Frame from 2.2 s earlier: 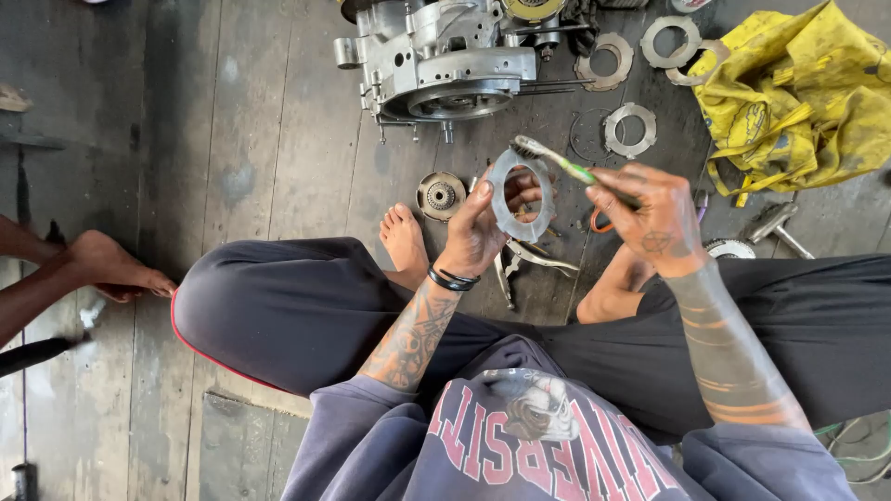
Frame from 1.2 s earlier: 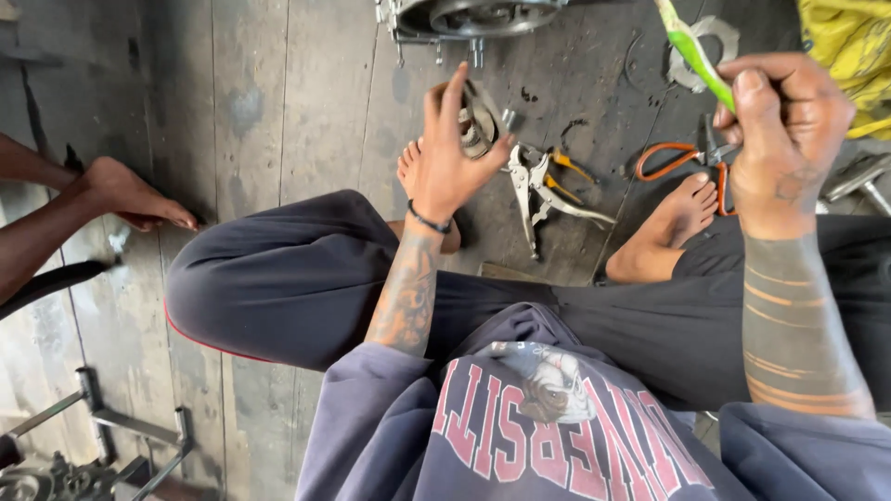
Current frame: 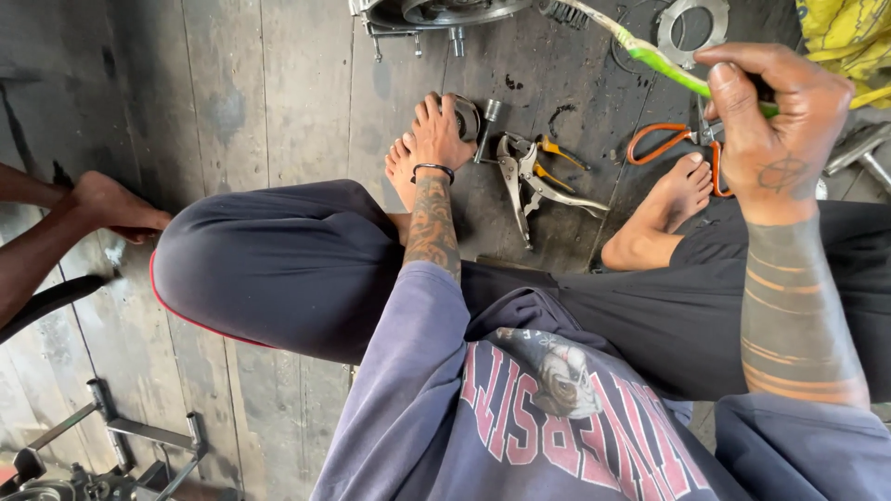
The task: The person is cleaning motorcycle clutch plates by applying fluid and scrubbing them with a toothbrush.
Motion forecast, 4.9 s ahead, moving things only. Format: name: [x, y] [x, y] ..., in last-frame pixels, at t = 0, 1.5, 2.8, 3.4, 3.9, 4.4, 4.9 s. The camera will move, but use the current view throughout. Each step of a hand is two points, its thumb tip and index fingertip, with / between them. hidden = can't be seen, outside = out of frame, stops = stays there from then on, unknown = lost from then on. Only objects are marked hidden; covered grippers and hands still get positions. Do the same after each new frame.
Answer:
green and white toothbrush: [651, 57] [651, 61] [850, 24] [822, 60] [868, 78] [861, 91] outside
steel clutch plate ring: [458, 120] [457, 121] [427, 121] stops
steel clutch plate ring: [692, 26] [692, 26] [692, 26] [692, 26] [692, 26] [678, 48] [679, 56]
left hand: [467, 139]/[450, 100] [468, 135]/[435, 96] [633, 108]/[655, 56] [668, 61]/[693, 18] [649, 77]/[686, 12] [666, 86]/[691, 20] [678, 93]/[685, 27]
right hand: [719, 74]/[704, 60] [713, 68]/[699, 57] outside/[886, 46] [884, 109]/[868, 95] outside outside outside

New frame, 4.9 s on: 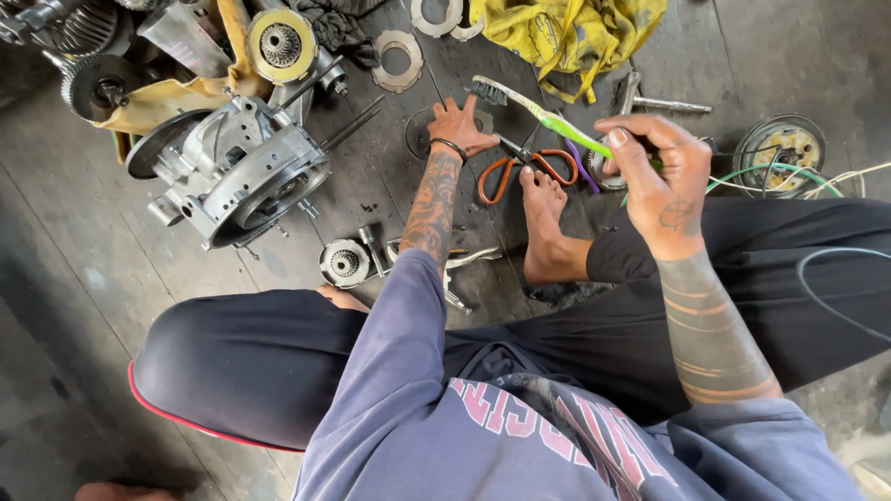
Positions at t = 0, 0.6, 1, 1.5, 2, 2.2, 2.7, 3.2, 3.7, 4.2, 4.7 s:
green and white toothbrush: [554, 124] [545, 100] [463, 71] [245, 136] [239, 271] [251, 219] [264, 265] [268, 214] [280, 244] [280, 209] [284, 226]
steel clutch plate ring: [466, 132] [462, 144] [388, 131] [121, 344] [141, 397] [138, 406] [121, 435] [139, 420] [78, 494] [82, 478] [108, 461]
left hand: [498, 141]/[471, 98] [484, 126]/[451, 102] [350, 98]/[412, 67] [87, 283]/[204, 180] [162, 284]/[247, 240] [170, 288]/[257, 220] [184, 316]/[235, 251] [190, 315]/[236, 237] [193, 340]/[215, 250] [195, 338]/[198, 243] [213, 332]/[221, 236]
right hand: [611, 131]/[595, 128] [614, 116]/[597, 108] [531, 85]/[506, 73] [328, 192]/[287, 164] [264, 260]/[253, 250] [285, 208]/[277, 206] [293, 251]/[282, 253] [296, 207]/[290, 207] [303, 234]/[297, 234] [310, 203]/[303, 201] [310, 219]/[304, 219]

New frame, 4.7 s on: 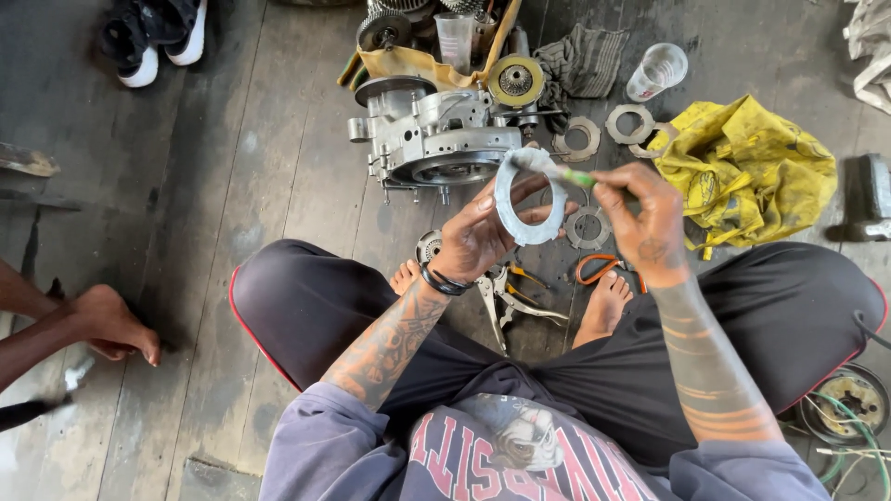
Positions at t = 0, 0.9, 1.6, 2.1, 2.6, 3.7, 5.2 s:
green and white toothbrush: [572, 175] [581, 169] [556, 213] [564, 214] [591, 186] [596, 176] [588, 182]
steel clutch plate ring: [530, 196] [533, 196] [519, 184] [500, 167] [505, 173] [510, 184] [538, 217]
left hand: [489, 200]/[531, 152] [493, 194]/[539, 151] [480, 190]/[521, 138] [453, 175]/[494, 118] [458, 177]/[504, 127] [449, 177]/[512, 150] [496, 194]/[545, 185]
right hand: [597, 182]/[591, 180] [603, 182]/[598, 174] [583, 214]/[570, 209] [594, 217]/[582, 213] [623, 199]/[617, 185] [623, 185]/[619, 180] [618, 186]/[609, 183]

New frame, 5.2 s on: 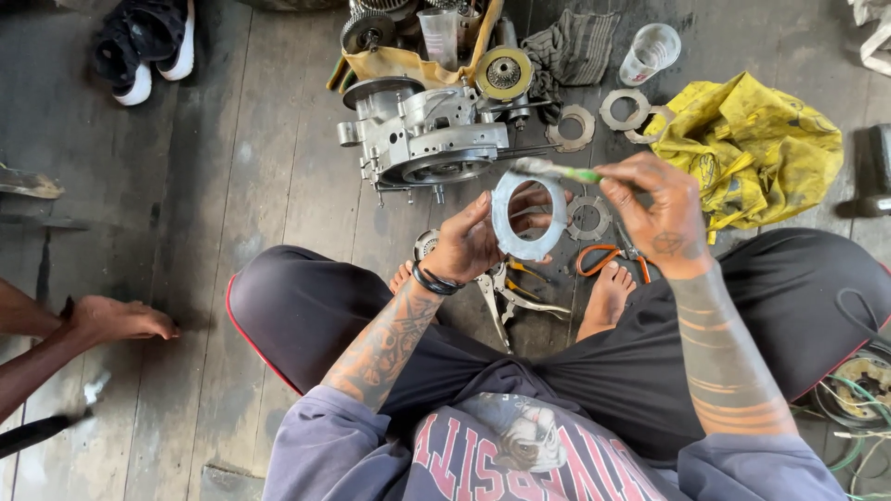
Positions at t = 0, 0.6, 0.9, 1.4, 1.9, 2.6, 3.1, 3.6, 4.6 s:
green and white toothbrush: [575, 174] [559, 191] [553, 208] [547, 211] [545, 213] [560, 251] [575, 245] [565, 240] [597, 209]
steel clutch plate ring: [528, 213] [529, 204] [521, 201] [492, 183] [476, 193] [488, 249] [499, 241] [494, 234] [488, 236]
left hand: [483, 192]/[533, 179] [489, 192]/[530, 180] [474, 185]/[522, 173] [439, 172]/[497, 144] [420, 196]/[472, 169] [441, 259]/[474, 232] [442, 251]/[491, 209] [445, 250]/[483, 205] [440, 266]/[474, 186]
right hand: [605, 176]/[596, 174] [591, 192]/[579, 190] [584, 204]/[568, 202] [580, 208]/[569, 207] [577, 209]/[566, 210] [594, 245]/[588, 236] [606, 240]/[605, 233] [588, 237]/[585, 230] [618, 209]/[617, 203]

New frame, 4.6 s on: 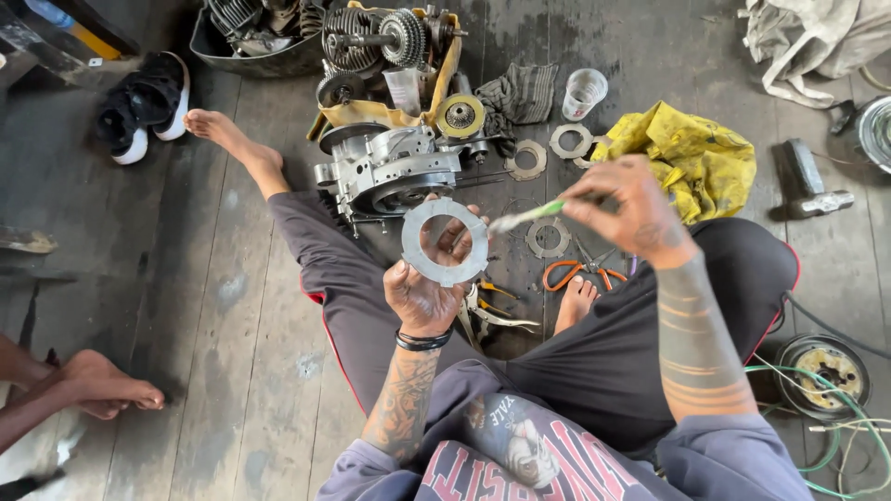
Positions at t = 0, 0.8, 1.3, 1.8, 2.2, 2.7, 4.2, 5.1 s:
green and white toothbrush: [543, 212] [706, 173] [656, 160] [601, 145] [553, 132] [531, 138] [522, 134] [511, 139]
steel clutch plate ring: [445, 241] [425, 167] [474, 176] [479, 196] [461, 199] [485, 183] [503, 176] [495, 185]
left hand: [401, 269]/[431, 197] [374, 161]/[440, 129] [421, 151]/[492, 153] [422, 179]/[499, 164] [412, 165]/[496, 173] [436, 147]/[521, 156] [448, 140]/[526, 144] [440, 144]/[527, 161]
right hand: [560, 210]/[561, 206] [718, 182]/[718, 181] unknown

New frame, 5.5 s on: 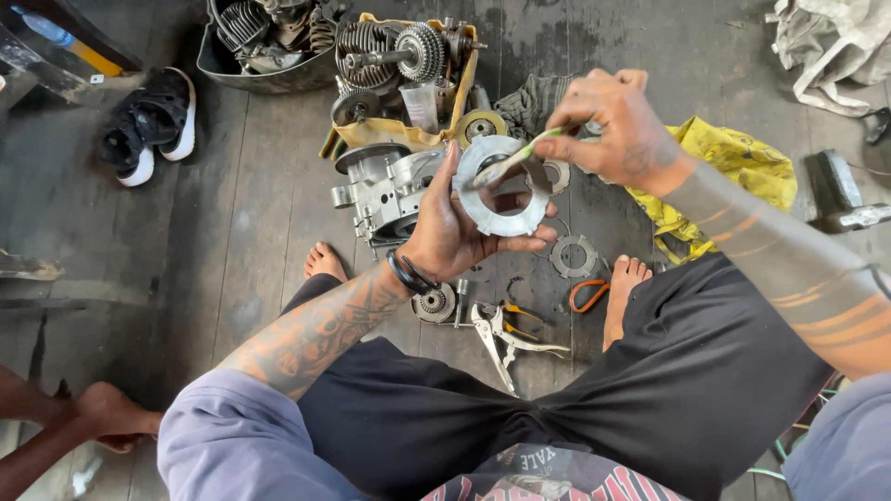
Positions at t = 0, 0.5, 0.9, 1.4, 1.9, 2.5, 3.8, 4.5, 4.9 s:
green and white toothbrush: [525, 153] [536, 142] [526, 162] [541, 127] [523, 162] [525, 176] [525, 177] [532, 181] [543, 148]
steel clutch plate ring: [503, 186] [503, 186] [512, 192] [510, 198] [513, 203] [512, 201] [516, 203] stops
left hand: [447, 143]/[536, 160] [448, 141]/[538, 160] [458, 146]/[546, 168] [457, 150]/[550, 174] [464, 155]/[546, 178] [461, 155]/[542, 181] [471, 156]/[547, 183] [480, 157]/[551, 189] [480, 155]/[554, 186]
right hand: [535, 151]/[551, 144] [543, 149]/[558, 140] [537, 157]/[554, 147] [543, 136]/[558, 125] [535, 158]/[551, 141] [533, 166]/[550, 152] [536, 164]/[554, 151] [541, 175]/[558, 157] [551, 155]/[568, 141]

